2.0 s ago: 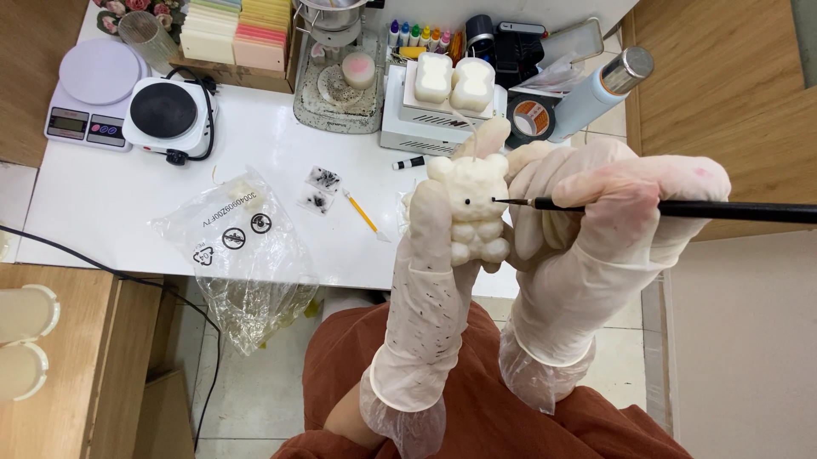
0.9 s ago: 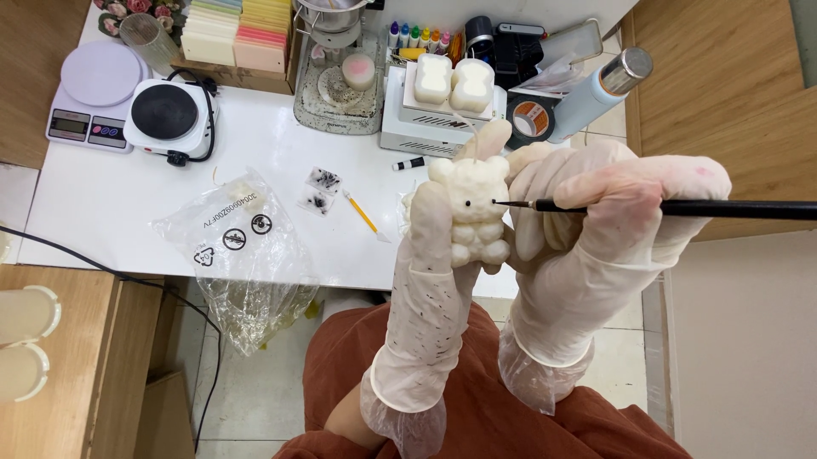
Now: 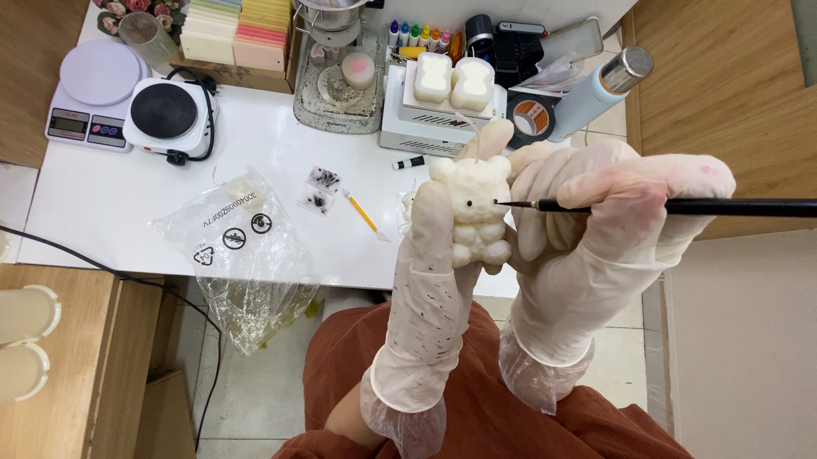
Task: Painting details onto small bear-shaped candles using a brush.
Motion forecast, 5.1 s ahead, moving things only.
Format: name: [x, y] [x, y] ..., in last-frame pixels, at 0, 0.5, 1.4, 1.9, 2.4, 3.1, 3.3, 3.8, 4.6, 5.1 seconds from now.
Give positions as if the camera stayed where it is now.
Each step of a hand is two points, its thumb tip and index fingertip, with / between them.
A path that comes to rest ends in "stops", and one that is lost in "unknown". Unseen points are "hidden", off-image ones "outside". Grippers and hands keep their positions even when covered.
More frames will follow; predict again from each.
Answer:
white bear-shaped candle: [476, 210] [477, 210] [480, 215] [480, 215] [482, 216] [483, 216] [483, 216] [484, 218] [481, 220] [459, 210]
thin black paintbrush: [677, 207] [677, 202] [694, 224] [692, 223] [696, 220] [697, 221] [698, 222] [708, 216] [704, 210] [671, 184]
left hand: [455, 217]/[481, 211] [428, 201]/[494, 208] [419, 208]/[452, 250] [416, 205]/[471, 220] [418, 209]/[458, 246] [423, 202]/[492, 184] [421, 202]/[491, 189] [424, 210]/[475, 221] [414, 186]/[502, 208] [406, 180]/[472, 211]
right hand: [666, 193]/[598, 200] [660, 195]/[605, 193] [685, 211]/[618, 213] [680, 210]/[614, 211] [688, 204]/[621, 210] [678, 206]/[612, 213] [682, 207]/[617, 213] [694, 209]/[612, 217] [659, 187]/[622, 198] [654, 174]/[591, 188]

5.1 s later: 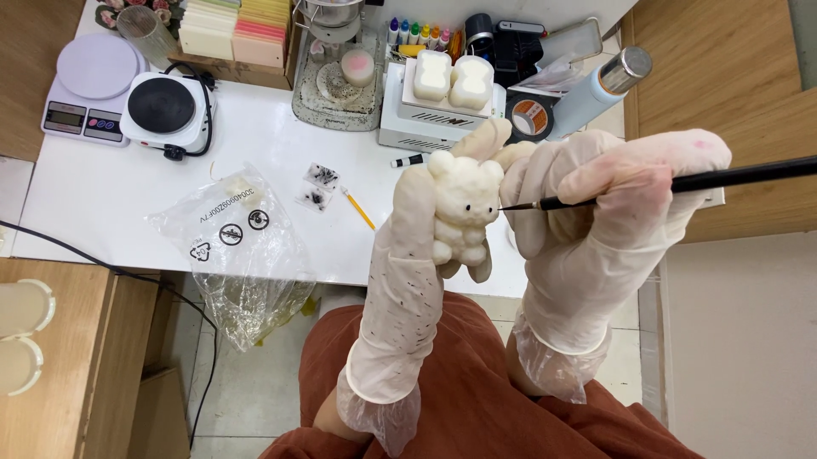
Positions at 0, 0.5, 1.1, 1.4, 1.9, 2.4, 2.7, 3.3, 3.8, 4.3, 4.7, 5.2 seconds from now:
thin black paintbrush: [682, 184] [661, 170] [658, 166] [662, 165] stops
left hand: [411, 176]/[476, 209] [394, 177]/[475, 201] [401, 180]/[468, 193] [401, 177]/[470, 187] [405, 178]/[468, 192] [413, 192]/[467, 204] [406, 183]/[470, 195] [406, 186]/[466, 195] [408, 188]/[474, 202] [409, 185]/[476, 200] [415, 187]/[477, 216] [416, 198]/[473, 208]
right hand: [667, 173]/[600, 187] [641, 179]/[585, 175] [628, 175]/[574, 177] [625, 170]/[572, 176] [625, 168]/[573, 179] [628, 171]/[575, 179] [628, 171]/[575, 179] [632, 167]/[575, 179] [638, 163]/[579, 175] [636, 166]/[582, 177] [637, 168]/[582, 178] [640, 173]/[583, 179]

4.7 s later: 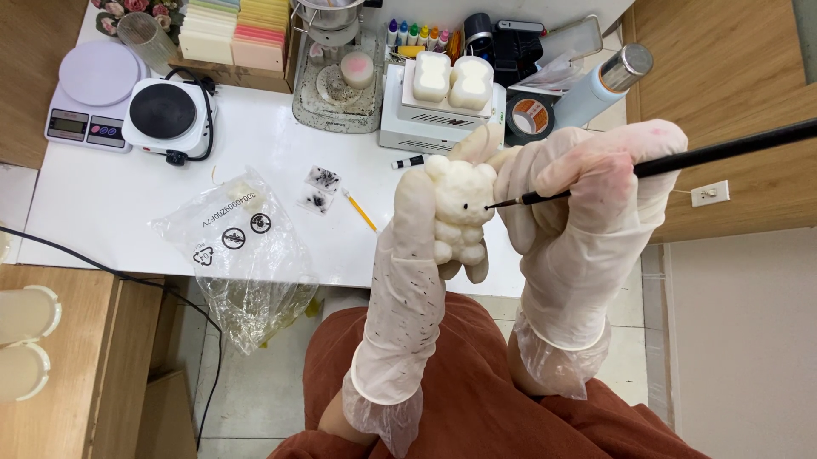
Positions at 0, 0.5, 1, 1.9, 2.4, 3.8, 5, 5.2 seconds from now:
white bear-shaped candle: [461, 210] [462, 209] [462, 211] [462, 211] [465, 209] [478, 214] stops
thin black paintbrush: [659, 166] [659, 166] [659, 167] [659, 165] [687, 161] [703, 214] [720, 208] [720, 209]
left hand: [411, 190]/[474, 218] [412, 201]/[470, 210] [404, 190]/[475, 201] [405, 190]/[476, 210] [405, 178]/[475, 198] [416, 183]/[496, 200] [419, 183]/[502, 188] [418, 182]/[494, 193]
right hand: [627, 170]/[575, 180] [630, 175]/[576, 181] [627, 170]/[575, 183] [630, 174]/[577, 184] [668, 150]/[601, 179] [667, 211]/[601, 211] [677, 219]/[612, 202] [685, 218]/[613, 201]

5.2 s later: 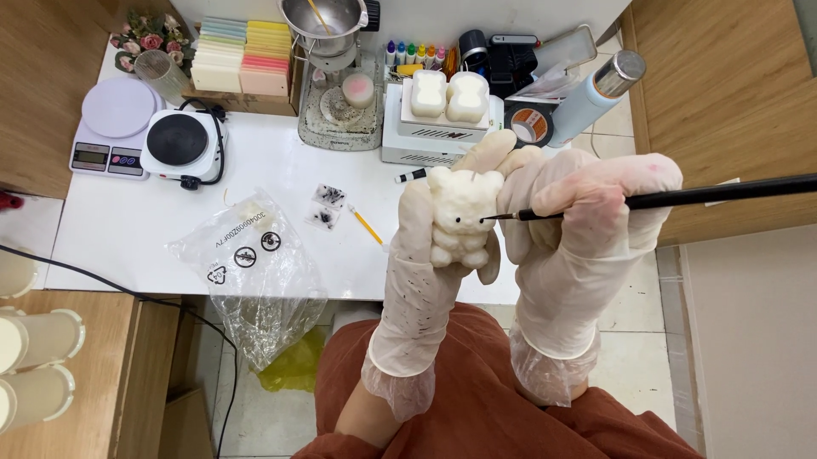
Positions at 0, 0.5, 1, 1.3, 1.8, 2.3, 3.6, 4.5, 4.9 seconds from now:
thin black paintbrush: [659, 199] [654, 190] stops
right hand: [620, 208]/[572, 198] [622, 192]/[569, 194] [618, 187]/[567, 201] [610, 189]/[563, 197] [610, 189]/[563, 197] [612, 193]/[563, 198] [614, 184]/[567, 195] [610, 191]/[566, 198] [613, 179]/[569, 192]

